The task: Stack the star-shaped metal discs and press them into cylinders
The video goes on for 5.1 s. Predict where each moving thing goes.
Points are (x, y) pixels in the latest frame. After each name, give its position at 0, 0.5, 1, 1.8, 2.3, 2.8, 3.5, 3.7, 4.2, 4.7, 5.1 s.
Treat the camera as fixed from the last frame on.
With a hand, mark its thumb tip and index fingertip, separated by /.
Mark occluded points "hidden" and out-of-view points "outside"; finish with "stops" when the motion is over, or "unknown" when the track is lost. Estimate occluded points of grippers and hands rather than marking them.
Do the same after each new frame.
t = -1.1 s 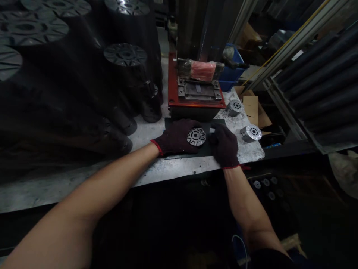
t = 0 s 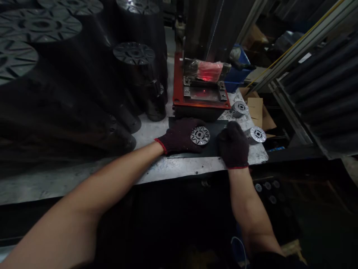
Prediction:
right hand: (225, 124)/(219, 126) (206, 135)/(201, 137) (201, 102)/(201, 89) (210, 123)/(206, 114) (213, 123)/(207, 132) (207, 140)/(203, 139) unknown

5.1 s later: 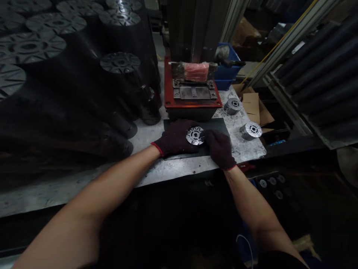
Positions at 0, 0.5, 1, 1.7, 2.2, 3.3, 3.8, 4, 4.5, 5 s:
right hand: (209, 131)/(201, 136) (200, 135)/(192, 126) (205, 109)/(202, 117) (192, 103)/(189, 90) (202, 129)/(202, 139) (218, 128)/(212, 126) (201, 132)/(198, 132) (195, 103)/(191, 88) (216, 132)/(212, 132) (201, 134)/(197, 134)

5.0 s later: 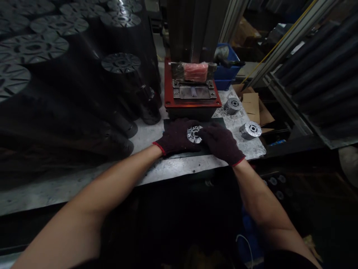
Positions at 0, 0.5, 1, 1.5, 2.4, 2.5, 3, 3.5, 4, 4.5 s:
right hand: (201, 133)/(196, 133) (201, 112)/(197, 97) (204, 123)/(202, 133) (200, 112)/(198, 102) (203, 137)/(199, 139) (203, 129)/(197, 122) (226, 111)/(216, 111) (206, 126)/(202, 129) (195, 103)/(191, 90) (219, 129)/(213, 127)

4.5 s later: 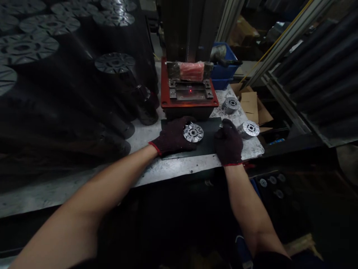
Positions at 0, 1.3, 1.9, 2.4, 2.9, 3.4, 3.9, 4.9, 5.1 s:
right hand: (217, 129)/(211, 127) (199, 128)/(190, 121) (203, 120)/(198, 130) (193, 107)/(188, 92) (201, 128)/(197, 133) (201, 130)/(193, 123) (221, 105)/(209, 104) (200, 133)/(196, 131) (204, 131)/(199, 131)

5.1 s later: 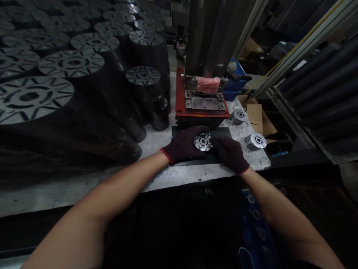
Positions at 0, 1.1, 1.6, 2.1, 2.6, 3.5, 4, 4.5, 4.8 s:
slotted metal rotor core: (203, 142) (205, 144) (204, 142) (203, 141) (207, 143) (220, 144) (225, 143) stops
slotted metal rotor core: (145, 84) (145, 84) (145, 84) (145, 84) (145, 84) (145, 84) (155, 83) (163, 83) (185, 123)
left hand: (205, 154)/(208, 129) (207, 155)/(211, 136) (206, 155)/(208, 126) (206, 156)/(208, 125) (212, 155)/(207, 121) (200, 134)/(202, 129) (174, 99)/(171, 85) (163, 72)/(161, 71) (187, 129)/(187, 113)
right hand: (214, 140)/(209, 140) (244, 117)/(234, 120) (212, 136)/(205, 138) (212, 148)/(204, 137) (216, 133)/(208, 126) (217, 139)/(219, 135) (217, 147)/(222, 131) stops

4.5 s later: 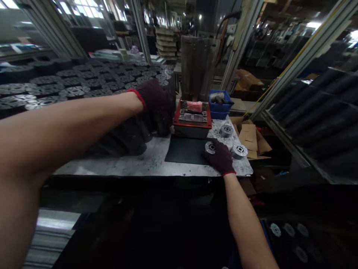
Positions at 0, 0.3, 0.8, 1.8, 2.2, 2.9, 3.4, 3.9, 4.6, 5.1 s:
slotted metal rotor core: (164, 105) (173, 128) (186, 150) stops
left hand: (163, 99)/(163, 99) (172, 130)/(175, 122) (186, 160)/(190, 142) (187, 159)/(189, 147) (184, 160)/(189, 144) (186, 158)/(187, 148) (182, 161)/(190, 141) stops
right hand: (204, 152)/(210, 141) (204, 152)/(212, 140) (199, 140)/(204, 126) (187, 145)/(188, 152) (185, 130)/(187, 122) (185, 146)/(187, 153) (187, 124)/(187, 117) unknown

